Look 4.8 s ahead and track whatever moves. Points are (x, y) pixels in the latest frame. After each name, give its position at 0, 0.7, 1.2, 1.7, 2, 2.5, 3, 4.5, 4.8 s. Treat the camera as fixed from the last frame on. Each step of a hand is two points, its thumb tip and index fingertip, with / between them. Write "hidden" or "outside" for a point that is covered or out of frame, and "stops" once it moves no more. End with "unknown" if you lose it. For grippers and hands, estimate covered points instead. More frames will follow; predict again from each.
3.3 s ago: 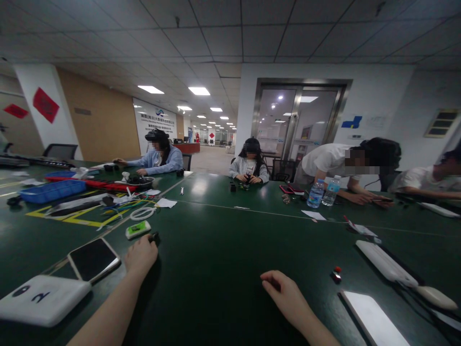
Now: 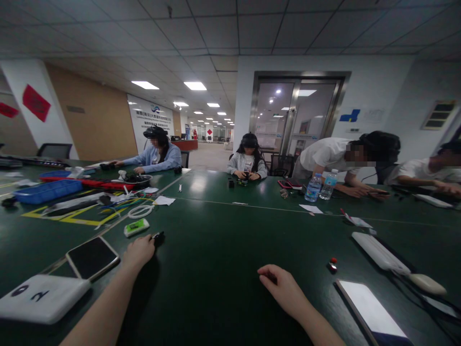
small black device: (158, 238) (154, 239) (152, 239) (151, 239) (152, 238) (208, 249) (238, 287) (235, 285) (235, 285)
right hand: (262, 278)/(257, 274) (262, 278)/(256, 274) (262, 279)/(257, 275) (262, 278)/(256, 274) (262, 278)/(257, 275) (261, 278)/(256, 274) (247, 299)/(241, 285) (272, 254)/(269, 254) (271, 255)/(270, 253)

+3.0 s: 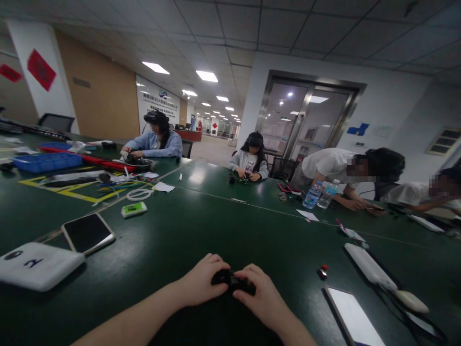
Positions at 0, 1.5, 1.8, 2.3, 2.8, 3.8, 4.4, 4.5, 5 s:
left hand: (226, 289)/(233, 274) (226, 289)/(235, 269) (226, 291)/(235, 269) (225, 291)/(234, 268) (225, 293)/(235, 270) (226, 291)/(235, 269) (226, 295)/(237, 270) (225, 291)/(237, 269) (223, 289)/(237, 287)
right hand: (237, 292)/(233, 278) (267, 253)/(263, 252) (265, 253)/(265, 252) (261, 255)/(260, 254) (238, 282)/(235, 273) (233, 289)/(230, 281) (235, 294)/(232, 283) (236, 294)/(232, 282) (246, 266)/(241, 272)

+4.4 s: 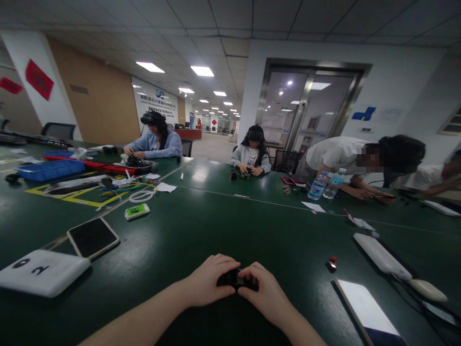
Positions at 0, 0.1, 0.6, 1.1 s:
small black device: (233, 279) (235, 277) (239, 273) (220, 255)
left hand: (233, 294)/(242, 267) (231, 290)/(242, 266) (229, 287)/(243, 285) (212, 264)/(225, 258)
right hand: (242, 292)/(238, 281) (243, 292)/(238, 280) (251, 264)/(247, 269) (254, 263)/(249, 268)

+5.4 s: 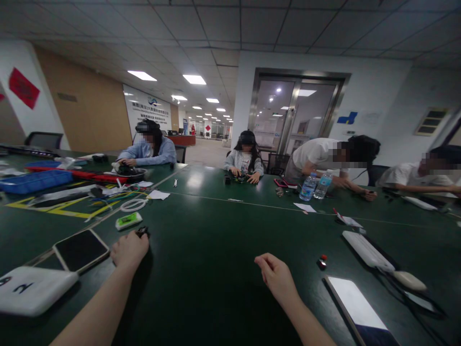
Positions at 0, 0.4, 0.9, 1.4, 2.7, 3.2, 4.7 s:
small black device: (143, 233) (144, 233) (142, 234) (222, 261) (227, 280) stops
tiny memory card: hidden hidden hidden hidden (268, 245) (270, 249) (258, 250)
left hand: (146, 234)/(138, 234) (145, 236)/(136, 235) (147, 233)/(133, 237) (221, 267)/(224, 253) (225, 293)/(236, 276) (223, 292)/(234, 274) (224, 294)/(234, 273)
right hand: (256, 257)/(255, 266) (264, 251)/(255, 265) (264, 251)/(255, 266) (257, 255)/(249, 271) (267, 249)/(266, 246) (271, 247)/(270, 250) (258, 255)/(259, 249)

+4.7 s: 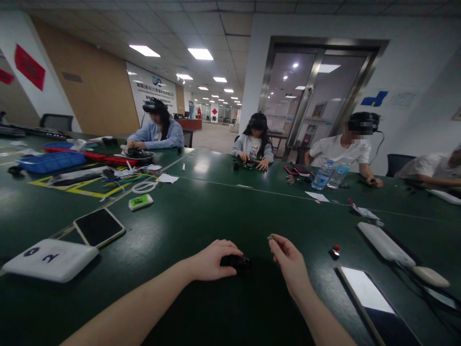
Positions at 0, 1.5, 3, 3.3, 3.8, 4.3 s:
small black device: (236, 262) (236, 264) (168, 213) stops
left hand: (235, 276)/(245, 257) (236, 275)/(246, 259) (165, 215)/(163, 207) (162, 216)/(165, 211) (162, 215)/(164, 209) (162, 215)/(159, 210)
right hand: (269, 242)/(270, 236) (243, 274)/(240, 265) (264, 249)/(257, 253) stops

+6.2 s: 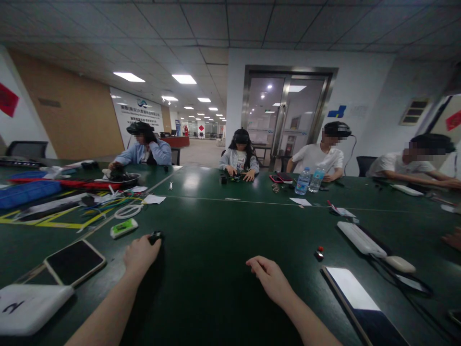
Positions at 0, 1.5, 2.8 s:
small black device: (156, 237) (229, 284) (229, 284)
left hand: (160, 239)/(152, 238) (228, 297)/(238, 276) (229, 298)/(237, 282)
right hand: (252, 261)/(246, 266) (277, 242)/(278, 242) (237, 292)/(235, 285)

